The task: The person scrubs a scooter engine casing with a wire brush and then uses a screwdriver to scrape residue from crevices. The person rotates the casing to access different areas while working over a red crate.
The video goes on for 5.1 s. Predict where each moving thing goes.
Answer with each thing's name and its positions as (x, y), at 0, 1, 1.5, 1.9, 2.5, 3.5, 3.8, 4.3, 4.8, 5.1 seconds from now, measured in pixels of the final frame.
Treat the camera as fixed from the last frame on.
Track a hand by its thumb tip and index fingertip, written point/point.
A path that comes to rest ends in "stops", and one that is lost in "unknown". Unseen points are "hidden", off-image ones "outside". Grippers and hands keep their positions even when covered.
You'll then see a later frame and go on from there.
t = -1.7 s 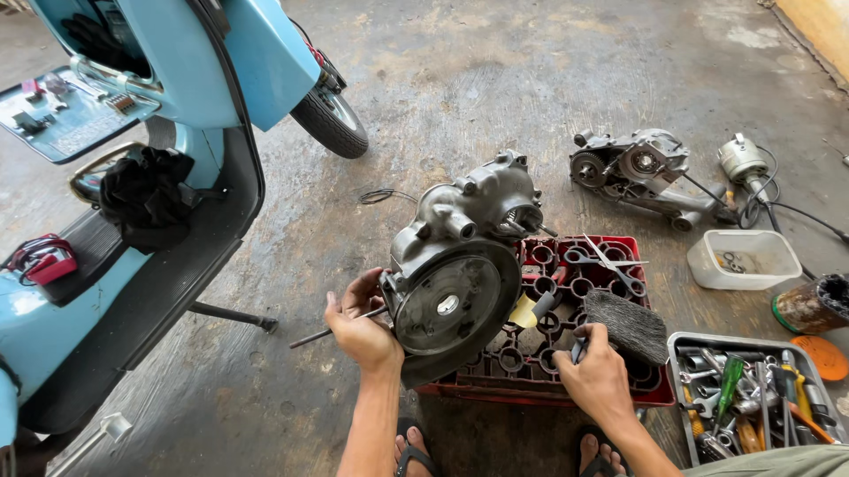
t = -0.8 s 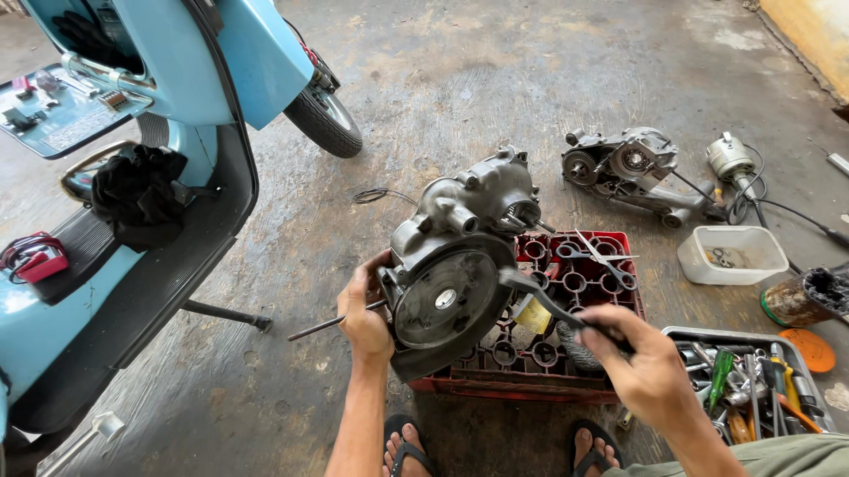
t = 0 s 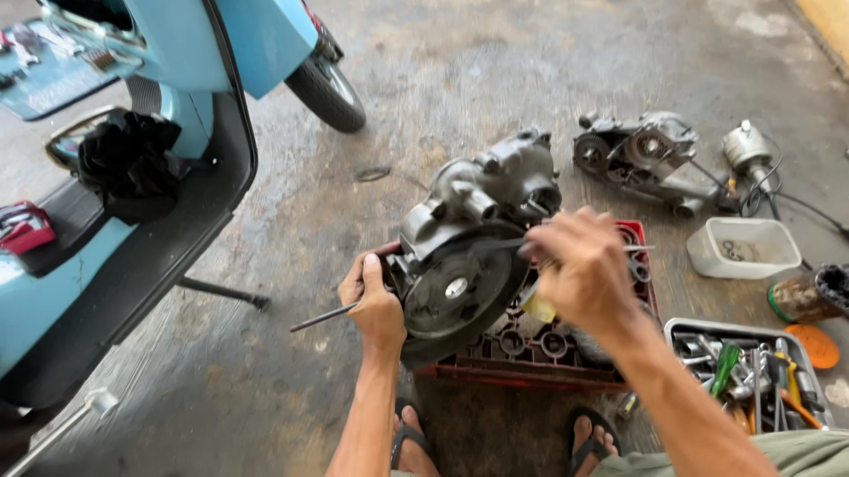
grey metal engine casing: (467, 249) (481, 246) (485, 247) (472, 243) (470, 246) (481, 248) (478, 251) (478, 247) (480, 254) (474, 250)
black-handled wire brush: (520, 244) (543, 248) (554, 250) (570, 298) (557, 293) (527, 247) (539, 244) (515, 262) (540, 256) (499, 272)
right hand: (532, 244)/(529, 253) (549, 245)/(555, 257) (564, 248)/(564, 262) (591, 312)/(595, 317) (584, 310)/(582, 300) (536, 228)/(551, 257) (553, 229)/(564, 255) (533, 250)/(542, 284) (557, 245)/(564, 273) (513, 261)/(522, 289)

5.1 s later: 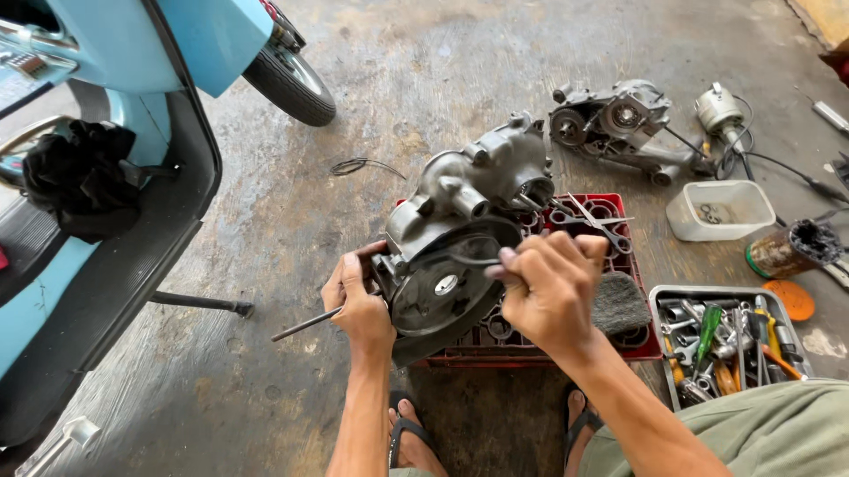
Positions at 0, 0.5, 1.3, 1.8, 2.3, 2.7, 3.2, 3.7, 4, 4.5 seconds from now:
grey metal engine casing: (458, 241) (468, 241) (474, 237) (475, 237) (444, 290) (448, 305) (475, 282) (445, 270) (454, 275) (457, 273)
black-handled wire brush: (484, 262) (525, 249) (551, 261) (597, 292) (574, 251) (578, 261) stops
left hand: (354, 257)/(385, 245) (363, 255)/(395, 243) (368, 249)/(400, 240) (338, 250)/(396, 232) (338, 203)/(400, 227) (470, 164)/(490, 242) (316, 154)/(312, 160) (361, 132)/(371, 175) (417, 159)/(336, 119) (454, 181)/(352, 119)
right hand: (498, 251)/(508, 278) (533, 242)/(543, 262) (548, 261)/(564, 266) (620, 318)/(626, 306) (588, 268)/(580, 225) (503, 348)/(532, 259) (530, 347)/(594, 310) (467, 340)/(526, 319) (467, 353)/(529, 317) (563, 362)/(567, 285)

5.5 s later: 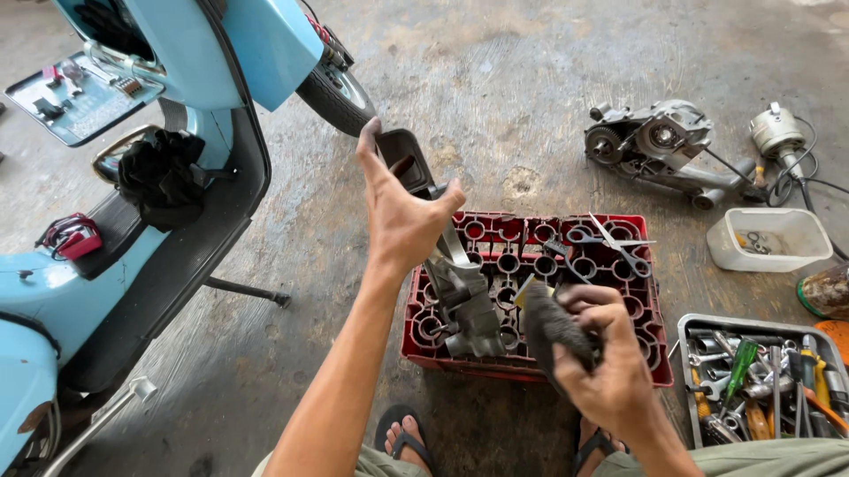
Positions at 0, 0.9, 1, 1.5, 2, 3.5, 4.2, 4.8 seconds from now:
grey metal engine casing: (444, 258) (433, 259) (435, 261) (441, 256) (407, 245) (431, 251) stops
dark grey scouring pad: (557, 334) (505, 326) (506, 326) (509, 310) (474, 306) (505, 306) (506, 321) (497, 306)
left hand: (455, 183)/(380, 123) (448, 178)/(371, 125) (450, 178)/(379, 125) (457, 166)/(378, 122) (399, 176)/(325, 150) (437, 170)/(363, 132) (428, 172)/(358, 134) (436, 165)/(362, 126)
right hand: (558, 352)/(575, 327) (473, 342)/(469, 300) (495, 329)/(471, 299) (469, 314)/(467, 291) (437, 308)/(438, 285) (462, 284)/(485, 305) (471, 313)/(479, 290) (465, 303)/(454, 284)

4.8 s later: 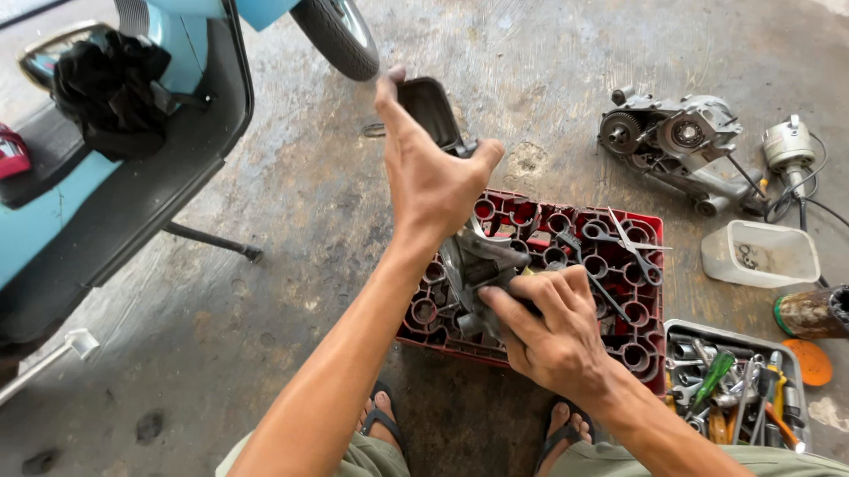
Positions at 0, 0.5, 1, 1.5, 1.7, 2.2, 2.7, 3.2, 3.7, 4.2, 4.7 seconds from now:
grey metal engine casing: (464, 241) (465, 236) (464, 240) (459, 232) (466, 234) (466, 230) (455, 225) (456, 221) (464, 219) (473, 231) (477, 229)
dark grey scouring pad: (515, 307) (633, 288) (525, 317) (616, 280) (573, 312) (516, 303) (506, 279) (508, 293) (532, 320) (507, 334) (527, 334)
left hand: (489, 140)/(401, 73) (482, 147)/(396, 76) (485, 146)/(400, 83) (482, 138)/(397, 68) (480, 141)/(404, 79) (484, 135)/(413, 80) (473, 129)/(441, 133) (480, 127)/(435, 143) (498, 124)/(426, 71) (514, 134)/(436, 70) (523, 137)/(454, 68)
right hand: (496, 312)/(486, 290) (615, 276)/(629, 263) (490, 319)/(494, 296) (623, 270)/(637, 261) (580, 319)/(604, 310) (495, 308)/(509, 272) (514, 292)/(508, 275) (495, 270)/(500, 250) (498, 271)/(519, 263) (513, 275)/(519, 276) (518, 274)/(528, 272)

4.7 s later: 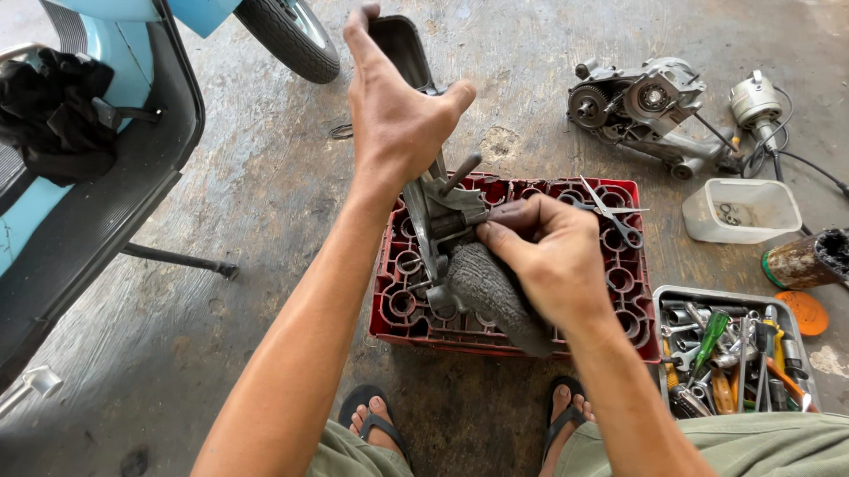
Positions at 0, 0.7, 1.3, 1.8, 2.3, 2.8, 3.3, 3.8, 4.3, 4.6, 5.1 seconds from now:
grey metal engine casing: (432, 189) (425, 183) (425, 184) (426, 184) (431, 183) (429, 190) (435, 190) (400, 184) (410, 189) (412, 184) (421, 187)
dark grey scouring pad: (497, 294) (462, 268) (495, 285) (495, 272) (501, 277) (478, 278) (477, 275) (484, 278) (534, 289) (555, 246) (467, 260)
left hand: (466, 81)/(381, 13) (441, 86)/(360, 24) (445, 81)/(362, 21) (453, 77)/(363, 14) (462, 77)/(372, 13) (457, 82)/(371, 17) (458, 82)/(356, 17) (401, 93)/(324, 42) (411, 83)/(327, 34) (422, 90)/(313, 36) (445, 72)/(349, 27)
right hand: (481, 231)/(491, 228) (503, 220)/(506, 230) (489, 266)/(509, 221) (482, 237)/(487, 220) (480, 233)/(493, 214) (476, 234)/(507, 234) (490, 233)/(514, 251) (514, 234)/(534, 243) (560, 263)/(553, 239) (563, 248)/(601, 247) (454, 261)/(464, 225)

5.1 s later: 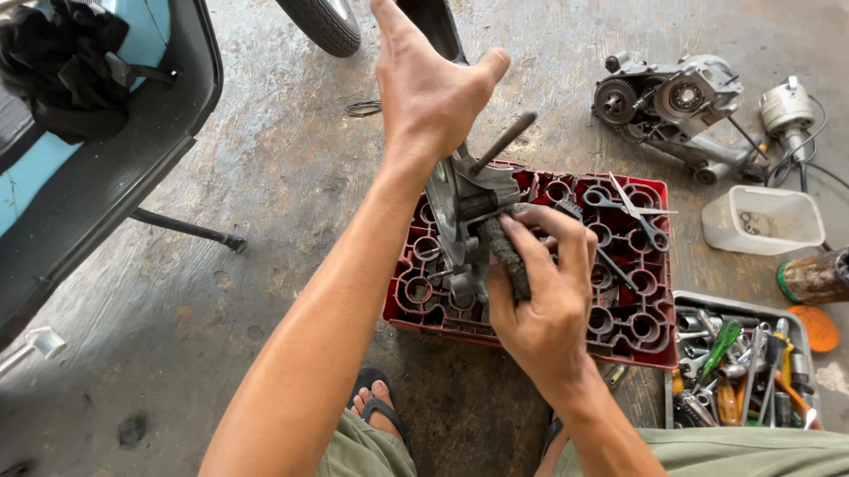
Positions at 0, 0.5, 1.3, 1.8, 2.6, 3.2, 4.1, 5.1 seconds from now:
grey metal engine casing: (458, 172) (443, 169) (478, 209) (485, 206) (507, 204) (501, 209) (501, 205) (501, 228)
dark grey scouring pad: (508, 254) (509, 228) (604, 275) (626, 270) (586, 278) (587, 301) (602, 272) (665, 308)
left hand: (500, 48)/outside (469, 55)/outside (514, 72)/outside (512, 135)/(428, 47) (516, 168)/(467, 62) (518, 171)/(458, 65) (527, 176)/(466, 63) (526, 194)/(480, 67)
right hand: (494, 254)/(509, 217) (502, 242)/(512, 204) (606, 282)/(626, 252) (604, 262)/(621, 240) (575, 272)/(597, 247) (566, 289)/(577, 266) (586, 288)/(603, 252) (701, 305)/(676, 289)

